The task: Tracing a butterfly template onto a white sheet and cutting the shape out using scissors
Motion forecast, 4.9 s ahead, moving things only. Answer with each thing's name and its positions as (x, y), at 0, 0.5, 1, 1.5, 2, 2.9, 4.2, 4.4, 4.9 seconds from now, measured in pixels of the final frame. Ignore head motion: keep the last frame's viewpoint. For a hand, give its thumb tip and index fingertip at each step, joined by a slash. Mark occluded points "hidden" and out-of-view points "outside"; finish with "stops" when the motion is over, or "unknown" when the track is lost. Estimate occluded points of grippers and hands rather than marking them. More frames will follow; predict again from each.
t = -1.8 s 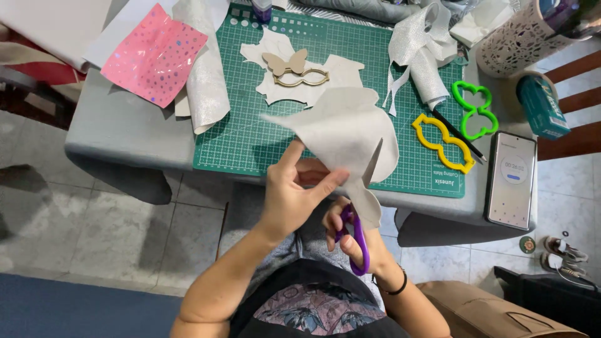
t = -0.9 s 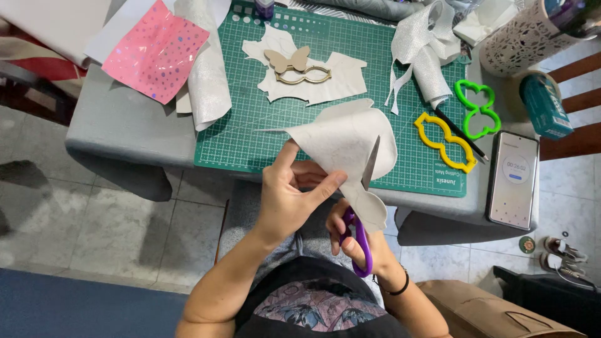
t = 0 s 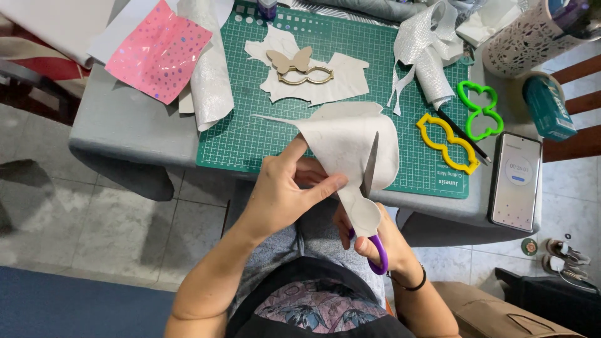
purple-handled scissors: (365, 199) (363, 203) (363, 203) (363, 203) (365, 203) (368, 202) (368, 203) (362, 204) (356, 211)
large white sheet: (351, 146) (356, 152) (360, 154) (363, 155) (367, 157) (370, 157) (366, 158) (368, 158) (363, 154)
left hand: (346, 181)/(322, 128) (340, 175)/(323, 122) (344, 178)/(337, 127) (345, 183)/(343, 134) (343, 185)/(345, 138) (343, 183)/(359, 128) (345, 181)/(357, 131) (347, 181)/(350, 130) (345, 183)/(342, 125)
right hand: (356, 248)/(350, 235) (352, 247)/(352, 240) (354, 250)/(352, 238) (355, 255)/(350, 233) (356, 252)/(359, 236) (362, 256)/(363, 234) (366, 248)/(372, 232) (355, 244)/(356, 244) (340, 238)/(328, 237)

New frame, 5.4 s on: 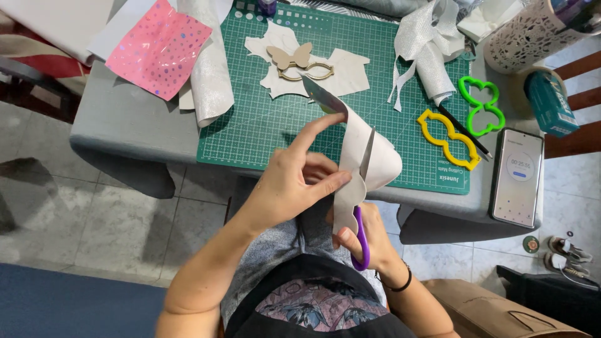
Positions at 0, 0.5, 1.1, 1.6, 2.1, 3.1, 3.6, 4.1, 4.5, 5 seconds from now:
purple-handled scissors: (358, 207) (352, 194) (358, 189) (360, 184) (376, 153) (420, 157) (378, 197) (380, 199) stops
large white sheet: (366, 150) (363, 149) (358, 148) (350, 128) (339, 107) stops
white bow-shaped cutout: hidden (330, 171) (321, 163) (320, 157) (323, 170) (361, 139) (377, 132) (381, 132) stops
left hand: (350, 178)/(342, 119) (341, 162)/(343, 164) (333, 154)/(332, 159) (331, 147)/(332, 152) (340, 188)/(334, 152) (370, 152)/(364, 158) (373, 160)/(372, 169) (375, 165)/(375, 174) (380, 165)/(378, 174) (383, 164)/(381, 170)
right hand: (339, 230)/(329, 227) (333, 233)/(337, 221) (343, 228)/(355, 212) (342, 217)/(362, 214) (347, 183)/(349, 175) (384, 167)/(378, 172) (356, 237)/(358, 216) (356, 240)/(358, 215) (357, 239)/(364, 222) (357, 239)/(364, 225)

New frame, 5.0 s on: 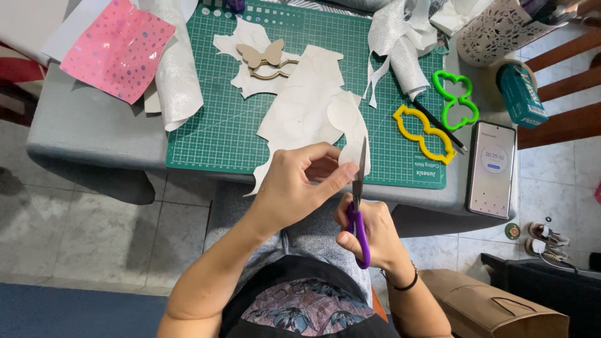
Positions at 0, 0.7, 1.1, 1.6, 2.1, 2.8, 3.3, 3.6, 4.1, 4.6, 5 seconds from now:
purple-handled scissors: (357, 202) (356, 195) (358, 198) (360, 196) (361, 199) (363, 199) (364, 198) (366, 201) stops
white bow-shaped cutout: (351, 133) (345, 150) (345, 150) (344, 141) (345, 141) (355, 137) (359, 141) (360, 141) (364, 142) (365, 147) (371, 151)
left hand: (353, 164)/(352, 170) (355, 178)/(350, 189) (355, 173)/(351, 178) (355, 164)/(344, 175) (351, 162)/(342, 174) (355, 163)/(345, 155) (352, 165)/(344, 116) (353, 167)/(349, 112) (360, 170)/(354, 113) (356, 173)/(362, 112) (362, 180)/(376, 115)
right hand: (333, 240)/(342, 225) (335, 241)/(327, 220) (338, 237)/(336, 228) (339, 241)/(334, 219) (341, 240)/(343, 228) (350, 245)/(343, 226) (348, 244)/(342, 221) (350, 245)/(349, 228) (354, 238)/(353, 226) (354, 239)/(361, 229) (361, 243)/(362, 228)

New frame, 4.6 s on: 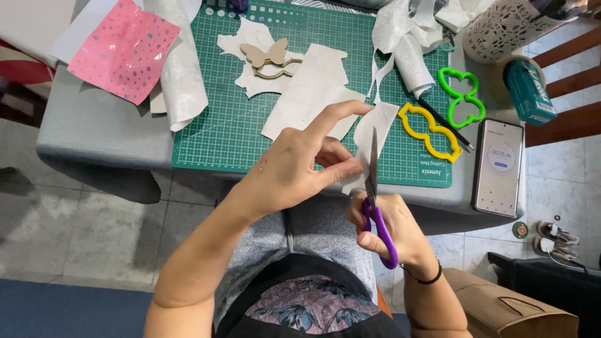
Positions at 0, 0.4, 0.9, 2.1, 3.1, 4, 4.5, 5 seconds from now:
white bow-shaped cutout: (369, 146) (376, 150) (374, 153) (371, 156) (362, 165) (368, 173) stops
left hand: (360, 172)/(366, 110) (367, 179)/(380, 113) (365, 183)/(389, 124) (371, 168)/(356, 142) (365, 168)/(360, 169) (368, 160)/(355, 176) (372, 165)/(353, 184) (368, 165)/(350, 184)
right hand: (358, 238)/(366, 228) (366, 242)/(366, 227) (366, 245)/(370, 230) (350, 230)/(359, 220) (340, 229)/(351, 225) (343, 234)/(342, 216) (331, 226)/(331, 211) (338, 226)/(334, 215)

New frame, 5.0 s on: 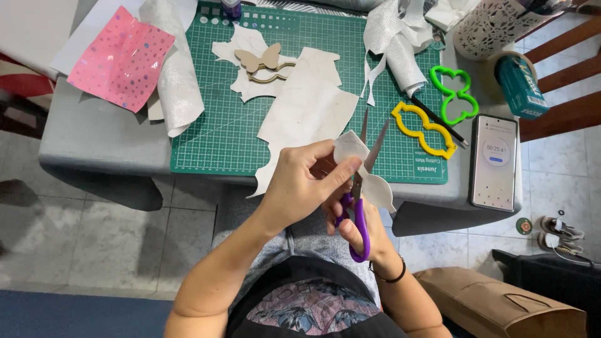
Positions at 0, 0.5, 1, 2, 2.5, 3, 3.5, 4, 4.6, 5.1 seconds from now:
white bow-shaped cutout: (363, 170) (360, 173) (355, 172) (354, 171) (353, 175) (347, 176) (343, 178) (340, 179) (342, 177) (348, 177)
left hand: (360, 162)/(344, 181) (359, 162)/(345, 179) (354, 157)/(346, 171) (360, 150)/(357, 161) (358, 155)/(356, 164) (358, 161)/(353, 172) (358, 160)/(353, 177) (351, 161)/(347, 175) (355, 162)/(348, 180) (357, 170)/(350, 187)
right hand: (335, 224)/(332, 214) (340, 228)/(335, 206) (341, 225)/(341, 218) (332, 214)/(330, 211) (334, 222)/(330, 217) (338, 229)/(346, 227) (342, 232)/(342, 222) (345, 233)/(351, 225) (351, 237)/(355, 222) (356, 237)/(359, 221)

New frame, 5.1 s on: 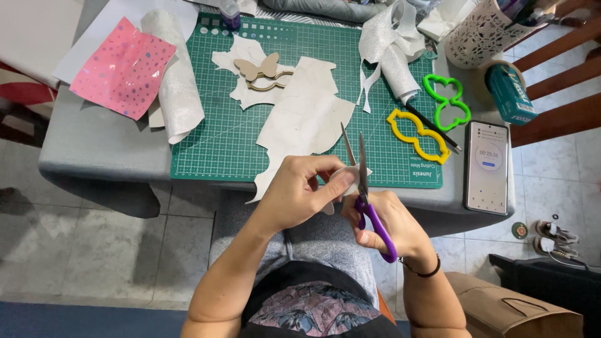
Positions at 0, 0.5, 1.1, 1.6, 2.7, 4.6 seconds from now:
purple-handled scissors: (363, 196) (366, 196) (372, 190) (400, 163) (466, 68) (346, 229)
large white sheet: (302, 117) (302, 117) (302, 117) (302, 117) (302, 117) (293, 159)
white bow-shaped cutout: (344, 181) (348, 184) (366, 179) (362, 159) (267, 175) (228, 121)
thin curved scrap strip: hidden hidden hidden (380, 134) hidden (434, 53)
left hand: (352, 175)/(346, 191) (357, 167)/(355, 177) (372, 156)/(371, 169) (363, 140)/(365, 150) (256, 162)/(257, 159) (315, 163)/(335, 149)
right hand: (352, 241)/(355, 225) (354, 238)/(357, 226) (349, 216)/(352, 219) (366, 175)/(369, 185) (438, 81)/(455, 84) (334, 257)/(330, 248)

